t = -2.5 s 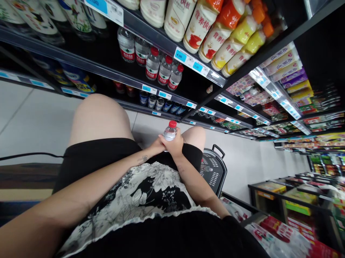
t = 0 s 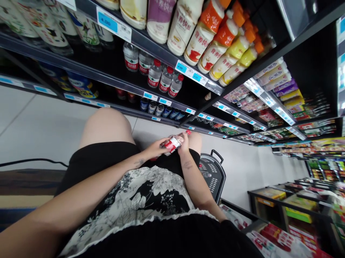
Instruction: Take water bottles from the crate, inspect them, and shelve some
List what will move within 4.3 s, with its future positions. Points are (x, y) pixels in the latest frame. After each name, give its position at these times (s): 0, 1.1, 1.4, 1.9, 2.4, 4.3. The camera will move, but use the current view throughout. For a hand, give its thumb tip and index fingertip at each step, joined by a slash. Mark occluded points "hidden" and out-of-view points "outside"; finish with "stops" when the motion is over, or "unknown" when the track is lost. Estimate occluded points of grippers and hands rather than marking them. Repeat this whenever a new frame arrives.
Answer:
small red-capped water bottle: (175, 143) (162, 128) (145, 103) (134, 70) (137, 67) hidden
left hand: (170, 149)/(171, 141) (154, 139)/(147, 129) (153, 141)/(148, 134) (155, 142)/(153, 138) (158, 143)/(155, 136) (163, 144)/(161, 137)
right hand: (182, 132)/(179, 135) (168, 117)/(169, 122) (146, 95)/(152, 97) (130, 58)/(140, 58) (132, 51)/(145, 48) unknown

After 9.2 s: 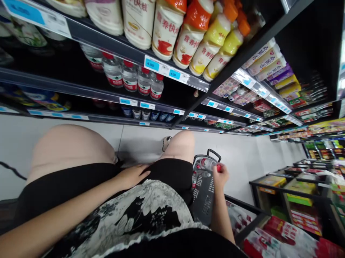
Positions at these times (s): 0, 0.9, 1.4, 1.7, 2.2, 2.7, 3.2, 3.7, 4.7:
small red-capped water bottle: (210, 166) (159, 166) (154, 168) (160, 154) (157, 155) (158, 153) (156, 154) (155, 153) (153, 154)
left hand: (152, 171)/(153, 169) (149, 174)/(155, 183) (143, 167)/(151, 186) (157, 169)/(158, 158) (157, 174)/(158, 161) (159, 171)/(159, 156) (158, 172)/(158, 157) (157, 171)/(157, 159) (156, 172)/(156, 162)
right hand: (215, 167)/(216, 165) (180, 148)/(172, 147) (165, 178)/(150, 147) (151, 156)/(159, 149) (152, 161)/(153, 148) (152, 158)/(153, 149) (150, 159)/(152, 152) (147, 160)/(149, 154) (145, 161)/(148, 155)

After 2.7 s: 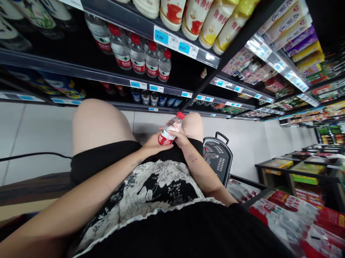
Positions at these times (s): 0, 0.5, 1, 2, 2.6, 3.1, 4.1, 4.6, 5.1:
left hand: (174, 146)/(171, 134) (173, 146)/(171, 134) (172, 146)/(170, 137) (171, 147)/(169, 139) stops
right hand: (167, 132)/(167, 125) (166, 133)/(166, 128) (163, 134)/(163, 130) stops

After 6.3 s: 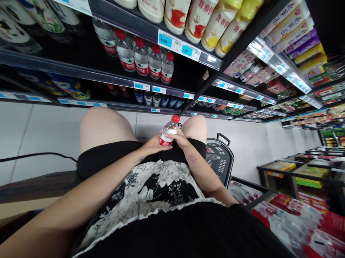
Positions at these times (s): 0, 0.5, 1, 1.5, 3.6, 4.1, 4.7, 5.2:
small red-capped water bottle: (170, 131) (170, 131) (170, 131) (166, 127) hidden hidden (106, 51) (106, 51)
left hand: (173, 147)/(171, 140) (173, 147)/(171, 140) (173, 147)/(171, 140) (164, 140)/(159, 132) (152, 144)/(155, 140) (153, 143)/(157, 140) (155, 143)/(159, 140) unknown
right hand: (164, 135)/(164, 131) (164, 136)/(164, 131) (164, 135)/(165, 130) (172, 124)/(170, 122) unknown

